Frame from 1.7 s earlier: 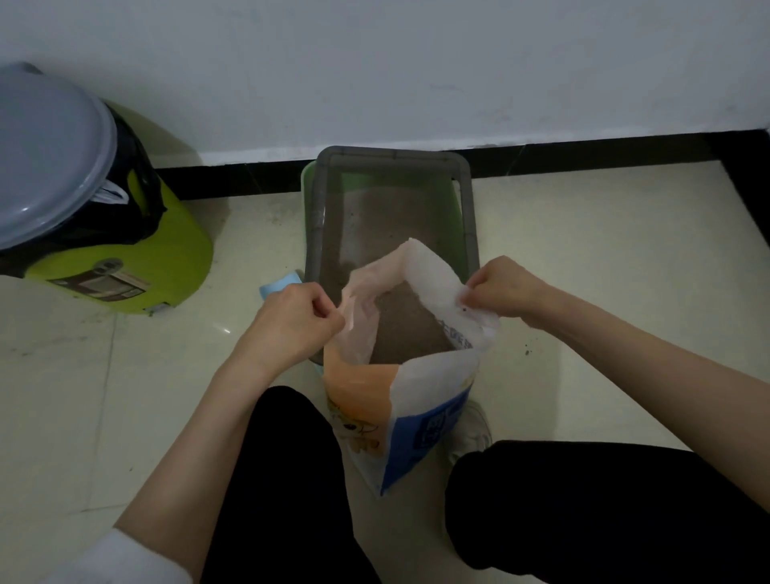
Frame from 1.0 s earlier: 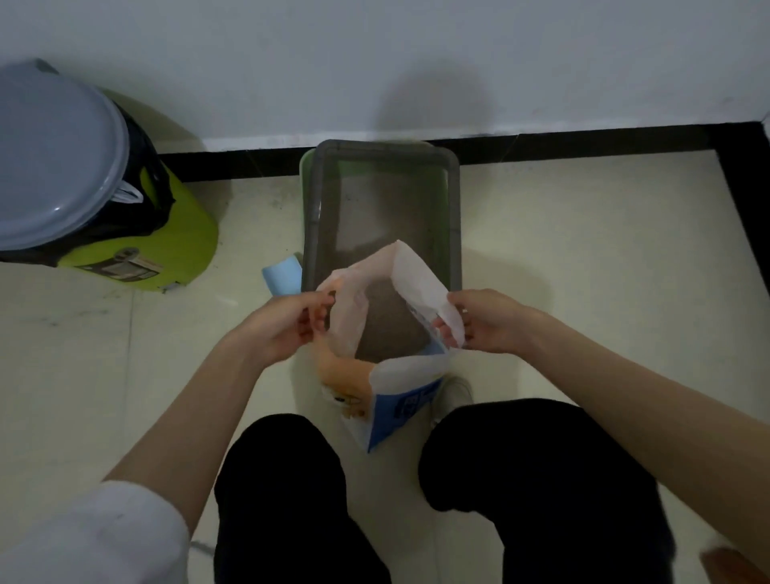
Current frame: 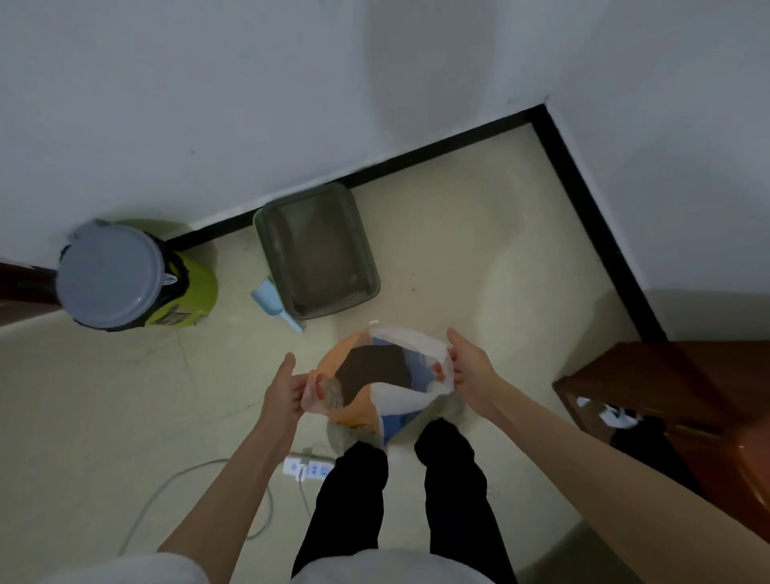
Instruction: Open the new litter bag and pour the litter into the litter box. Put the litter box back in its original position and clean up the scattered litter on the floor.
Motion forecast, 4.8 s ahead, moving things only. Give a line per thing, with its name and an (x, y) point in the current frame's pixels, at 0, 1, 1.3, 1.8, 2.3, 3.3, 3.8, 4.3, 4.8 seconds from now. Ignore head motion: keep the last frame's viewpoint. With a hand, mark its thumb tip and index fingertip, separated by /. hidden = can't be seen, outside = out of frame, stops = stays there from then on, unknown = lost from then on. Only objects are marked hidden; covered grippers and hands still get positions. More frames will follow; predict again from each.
orange, white and blue cat litter bag: (378, 383) (526, 204) (528, 162) (530, 145) stops
left hand: (292, 354)/(324, 376) (518, 106)/(521, 137) (527, 78)/(541, 91) (546, 83)/(547, 89) (514, 136)/(500, 129) (356, 300)/(345, 281) (295, 296)/(278, 287) (288, 299)/(279, 290) (285, 291)/(274, 286)
right hand: (446, 331)/(437, 356) (624, 102)/(617, 119) (612, 72)/(607, 86) (603, 78)/(597, 87) (542, 139)/(541, 134) (416, 280)/(417, 257) (350, 277)/(367, 263) (359, 267)/(361, 250) (357, 264)/(359, 246)

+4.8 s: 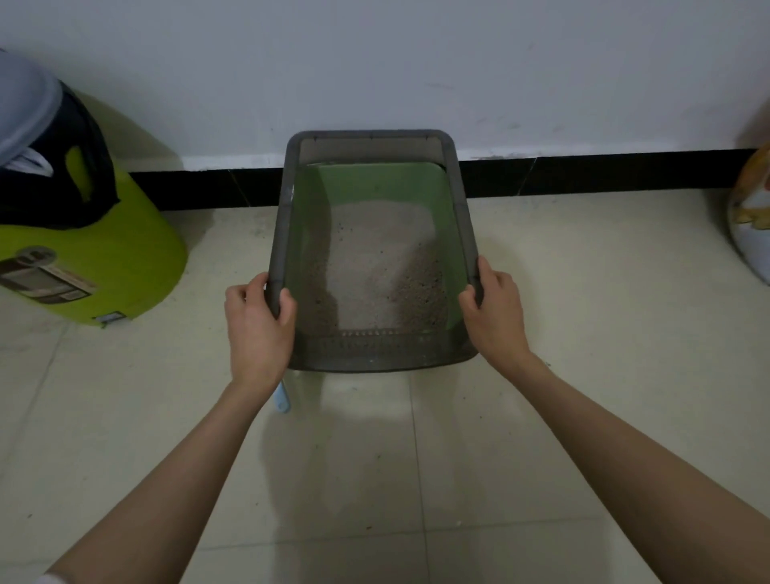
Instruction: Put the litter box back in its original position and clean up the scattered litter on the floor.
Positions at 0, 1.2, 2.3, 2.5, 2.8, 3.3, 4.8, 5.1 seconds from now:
green litter box with grey rim: (373, 250) (369, 276) stops
left hand: (282, 288)/(265, 272) (535, 372)/(533, 340) (491, 403)/(495, 372) (485, 398)/(496, 372) (494, 373)/(494, 371) (511, 373)/(514, 369) (434, 411)/(438, 419) (387, 431)/(384, 437)
right hand: (467, 284)/(480, 250) (588, 351)/(586, 322) (542, 379)/(540, 382) (552, 375)/(547, 380) (571, 380)/(574, 377) (629, 356)/(620, 354) (548, 391)/(546, 394) (520, 405)/(514, 411)

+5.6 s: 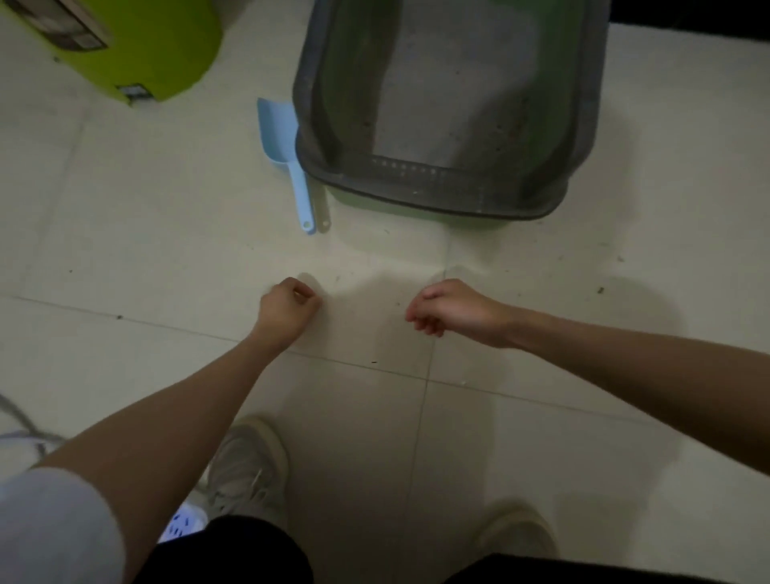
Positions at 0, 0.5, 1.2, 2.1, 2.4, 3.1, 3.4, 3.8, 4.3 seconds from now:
left hand: (315, 297)/(310, 296) (353, 274)/(347, 268) (271, 280)/(272, 277) (206, 285)/(194, 284) (206, 284)/(204, 288) (157, 292)/(156, 294) (188, 267)/(174, 264) (186, 262)/(186, 269) (188, 269)/(183, 266)
right hand: (412, 315)/(407, 324) (382, 273)/(389, 291) (325, 259)/(320, 274) (254, 246)/(257, 249) (253, 244)/(257, 251) (244, 240)/(247, 247) (251, 245)/(257, 237) (248, 241)/(255, 247) (242, 255)/(220, 252)

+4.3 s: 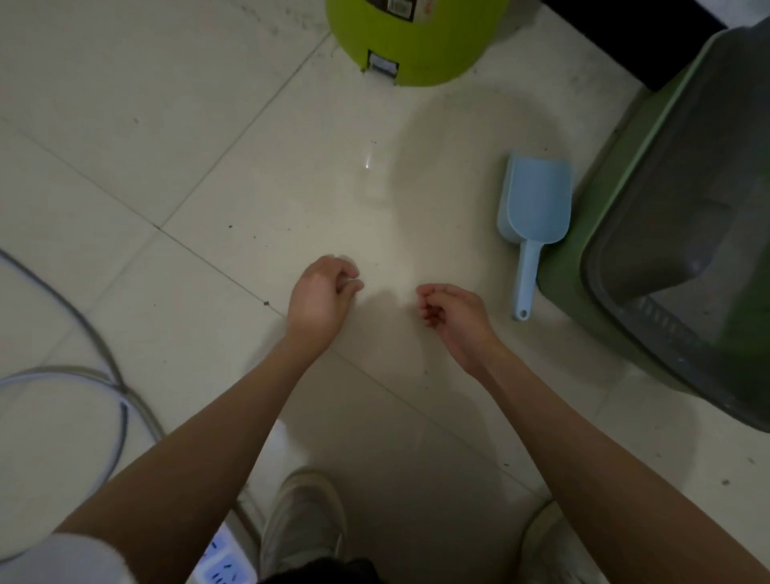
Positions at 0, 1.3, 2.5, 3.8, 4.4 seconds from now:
left hand: (358, 284)/(353, 278) (363, 279)/(357, 279) (347, 262)/(347, 269) (253, 233)/(259, 236) (258, 237)/(260, 241)
right hand: (428, 302)/(416, 295) (427, 262)/(422, 265) (423, 256)/(421, 253) (356, 226)/(360, 219) (305, 224)/(311, 223)

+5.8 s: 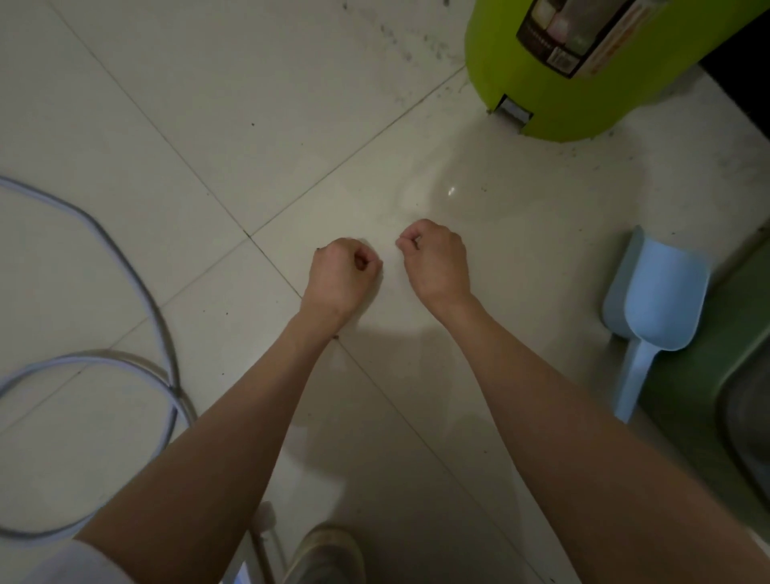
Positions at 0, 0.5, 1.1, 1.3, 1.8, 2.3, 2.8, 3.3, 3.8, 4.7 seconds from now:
left hand: (371, 257)/(376, 266) (372, 254)/(373, 262) (360, 257)/(383, 256) (390, 230)/(410, 240) (616, 151)/(628, 174) (522, 164)/(518, 171) (502, 186)/(489, 180) (495, 184)/(489, 191) (434, 192)/(451, 184) (487, 186)/(488, 191)
right hand: (403, 235)/(403, 240) (423, 228)/(426, 229) (458, 250)/(452, 245) (482, 234)/(473, 227) outside (683, 158)/(660, 170) (567, 217)/(560, 231) (533, 221)/(512, 237) (487, 186)/(486, 194) (565, 227)/(549, 218)

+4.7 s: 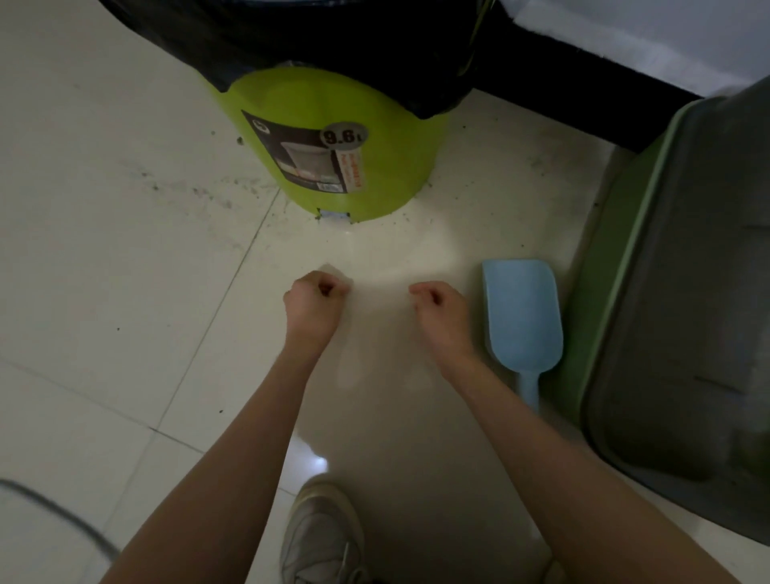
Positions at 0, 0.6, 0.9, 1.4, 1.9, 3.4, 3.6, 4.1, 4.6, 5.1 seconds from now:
lime green trash can with grey lid: (325, 96) (325, 96) (325, 96) (325, 96) (320, 67) (294, 96) stops
left hand: (342, 285)/(346, 288) (337, 308)/(346, 303) (337, 298)/(347, 298) (341, 298)/(354, 299) (355, 174)/(365, 205) (398, 221)/(391, 218) (390, 223)/(393, 223) (359, 215)/(368, 203) (385, 222)/(383, 228) (388, 205)/(395, 202)
right hand: (421, 292)/(405, 290) (447, 320)/(441, 307) (431, 342)/(431, 322) (432, 289)/(429, 292) (446, 148)/(434, 158) (411, 209)/(403, 203) (413, 209)/(404, 209) (438, 188)/(441, 183) (415, 213)/(415, 208) (427, 188)/(425, 190)

